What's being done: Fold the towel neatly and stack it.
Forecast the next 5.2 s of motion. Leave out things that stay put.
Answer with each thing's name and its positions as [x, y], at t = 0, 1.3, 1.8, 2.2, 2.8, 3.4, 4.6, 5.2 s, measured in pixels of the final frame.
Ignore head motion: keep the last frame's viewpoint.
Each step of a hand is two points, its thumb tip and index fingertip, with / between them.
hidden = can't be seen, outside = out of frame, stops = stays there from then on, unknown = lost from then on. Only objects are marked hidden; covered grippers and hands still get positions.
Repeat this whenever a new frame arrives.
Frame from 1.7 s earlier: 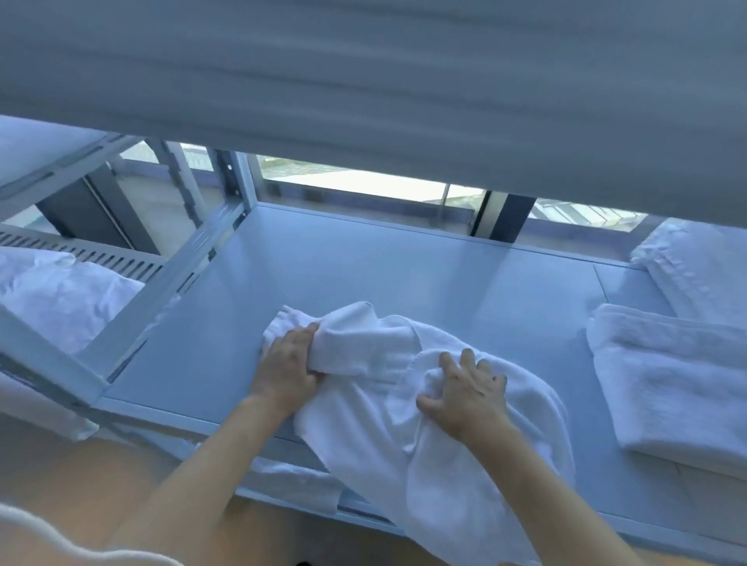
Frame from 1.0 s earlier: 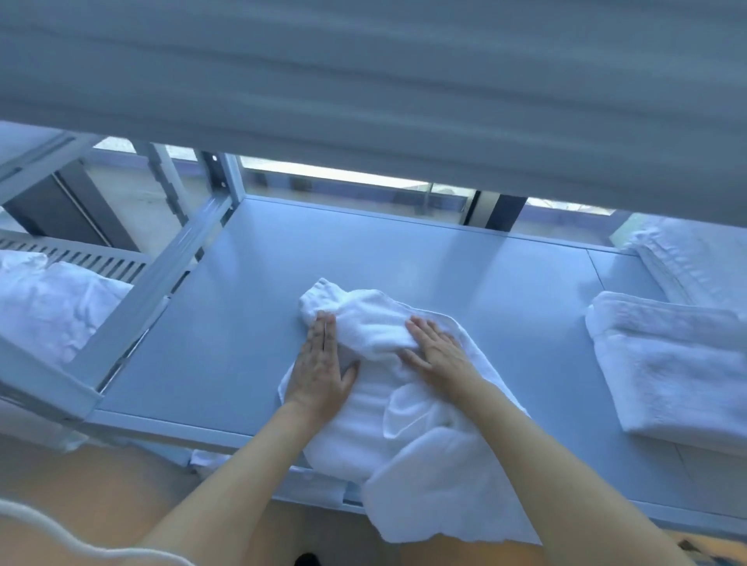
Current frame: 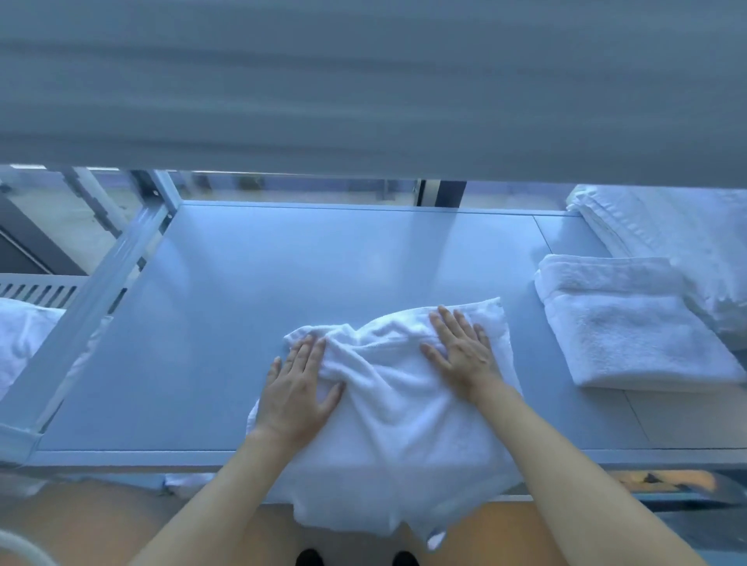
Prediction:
white hand towel: [388, 420] [389, 431] [391, 404] [396, 395] [400, 386] [398, 369] [410, 364] [406, 370]
left hand: [338, 380]/[318, 337] [312, 381]/[296, 344] [311, 314]/[291, 291] [381, 413]/[369, 369] [386, 381]/[375, 342] [361, 364]/[350, 335] [366, 387]/[356, 352] [369, 433]/[353, 385]
right hand: [426, 344]/[434, 313] [482, 424]/[478, 382] [449, 325]/[447, 294] [470, 331]/[466, 300] [442, 381]/[444, 342] [437, 325]/[438, 295] [468, 369]/[473, 335] [412, 418]/[407, 379]

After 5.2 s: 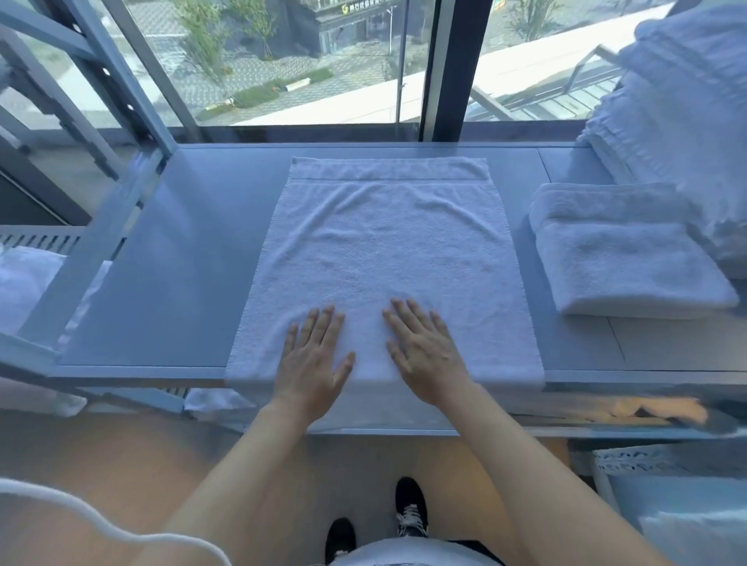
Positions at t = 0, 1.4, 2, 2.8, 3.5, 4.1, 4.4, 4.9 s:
white hand towel: [388, 298] [368, 394] outside outside [354, 416] [389, 349] [386, 350] [381, 343]
left hand: [349, 353]/[338, 313] [239, 449]/[238, 434] outside outside [170, 372]/[197, 341] [257, 305]/[277, 277] [257, 309]/[270, 272] [349, 368]/[341, 327]
right hand: [392, 341]/[390, 307] [525, 438]/[518, 438] outside outside [518, 346]/[502, 337] [511, 289]/[496, 279] [449, 311]/[435, 283] [411, 335]/[411, 298]

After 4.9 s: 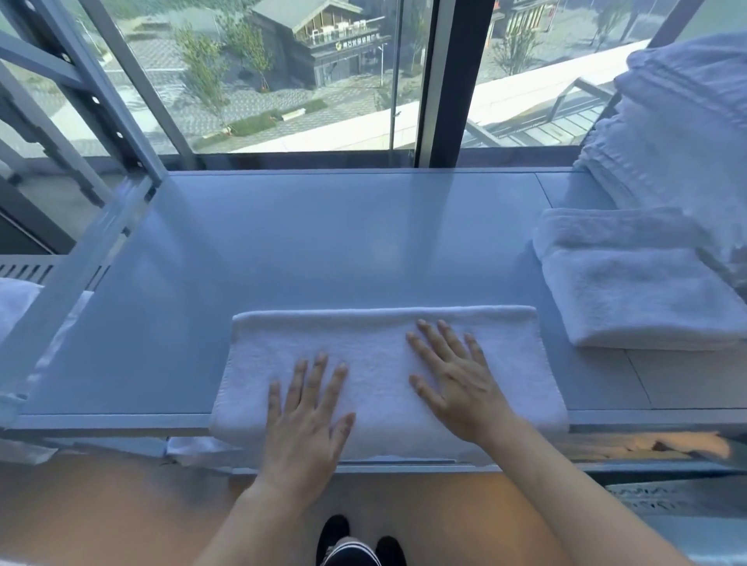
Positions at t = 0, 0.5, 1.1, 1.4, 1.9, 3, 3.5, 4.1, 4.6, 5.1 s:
white hand towel: [383, 383] [386, 349] [392, 344] [388, 338] [384, 292] [383, 292] [388, 293] [391, 297] [386, 297] [387, 338]
left hand: [348, 413]/[339, 365] [356, 309]/[346, 278] [331, 395]/[330, 370] [321, 387]/[322, 354] [329, 302]/[327, 277] [244, 333]/[262, 317] [256, 396]/[275, 370] [245, 401]/[267, 382] [350, 330]/[345, 297] [356, 354]/[348, 327]
right hand: [416, 373]/[414, 331] [413, 284]/[409, 255] [464, 384]/[463, 341] [457, 368]/[454, 327] [445, 289]/[446, 261] [543, 339]/[520, 322] [526, 394]/[500, 367] [540, 401]/[515, 385] [430, 312]/[436, 279] [440, 353]/[444, 323]

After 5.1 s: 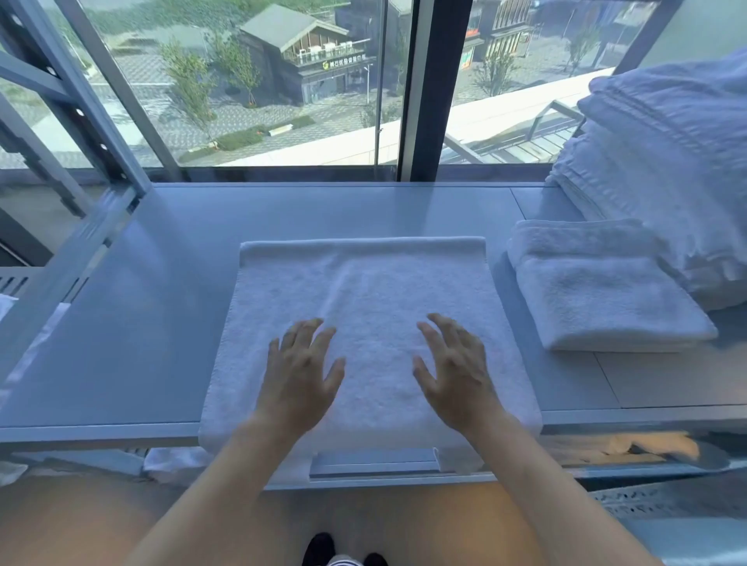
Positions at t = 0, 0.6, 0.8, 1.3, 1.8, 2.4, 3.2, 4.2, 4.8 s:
white hand towel: [368, 344] [366, 349] [370, 373] [371, 373] [371, 383] [372, 386] [261, 466] [307, 544] [351, 396]
left hand: [337, 359]/[330, 334] [303, 340]/[295, 308] [298, 387]/[292, 345] [300, 391]/[293, 347] [305, 420]/[296, 376] [294, 445]/[290, 378] outside/[121, 524] [85, 556]/[133, 519] [193, 339]/[204, 327]
right hand: [419, 357]/[423, 328] [442, 341]/[444, 306] [454, 388]/[455, 347] [457, 391]/[459, 349] [407, 431]/[411, 369] [463, 436]/[459, 373] [447, 487]/[400, 462] [500, 520]/[466, 492] [489, 332]/[476, 327]

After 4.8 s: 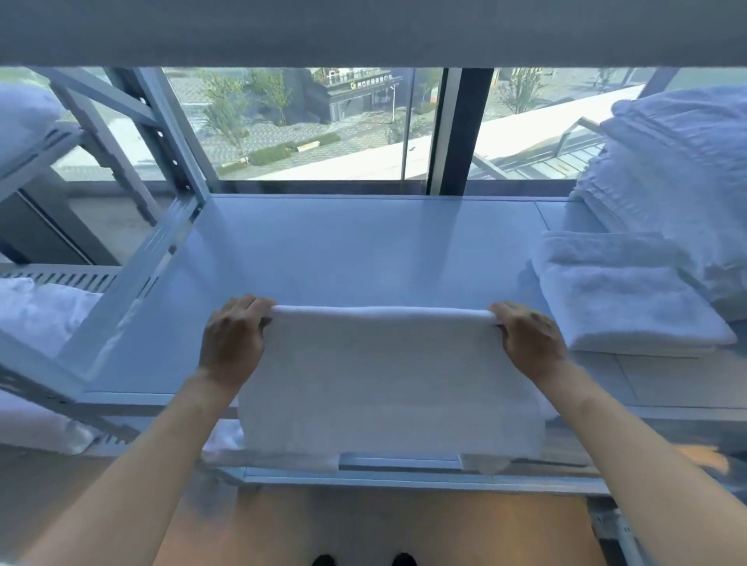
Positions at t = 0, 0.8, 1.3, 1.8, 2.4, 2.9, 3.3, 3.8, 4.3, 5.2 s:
white hand towel: [388, 379] [366, 335] [357, 356] [362, 325] [357, 341] [362, 338] [355, 296] [360, 338] [361, 345] [372, 327]
left hand: [256, 323]/[265, 314] [348, 396]/[345, 353] [263, 421]/[297, 381] [251, 263]/[269, 258] [228, 403]/[262, 374] [254, 301]/[266, 300] [237, 199]/[252, 197] [233, 382]/[262, 360] [238, 421]/[265, 389] [296, 310]/[292, 283]
right hand: [513, 329]/[500, 324] [369, 394]/[374, 349] [462, 426]/[425, 372] [478, 271]/[462, 266] [505, 386]/[464, 359] [492, 307]/[467, 291] [485, 201]/[464, 189] [513, 366]/[474, 340] [527, 383]/[485, 349] [364, 325]/[369, 297]

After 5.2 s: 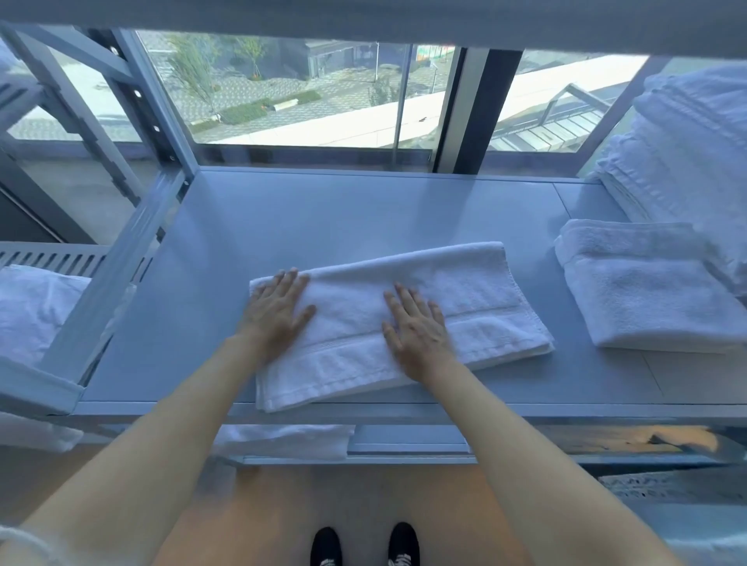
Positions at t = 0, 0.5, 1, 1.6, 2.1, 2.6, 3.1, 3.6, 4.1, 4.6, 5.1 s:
white hand towel: [394, 323] [414, 356] [402, 349] [388, 372] [380, 374] [405, 418] outside [479, 527] [411, 387] [409, 341] [418, 322]
left hand: [311, 305]/[304, 274] [328, 351]/[307, 365] [355, 358]/[353, 319] [366, 415]/[364, 358] [348, 435]/[353, 376] [359, 480]/[372, 466] outside [427, 530]/[441, 507] [357, 345]/[359, 319] [318, 332]/[353, 320] [388, 383]/[406, 360]
right hand: [388, 323]/[391, 291] [381, 315]/[402, 283] [421, 338]/[415, 306] [414, 409]/[411, 360] [411, 432]/[404, 370] [474, 468]/[455, 448] outside [560, 502]/[541, 481] [465, 331]/[447, 315] [396, 336]/[392, 314] [437, 336]/[428, 321]

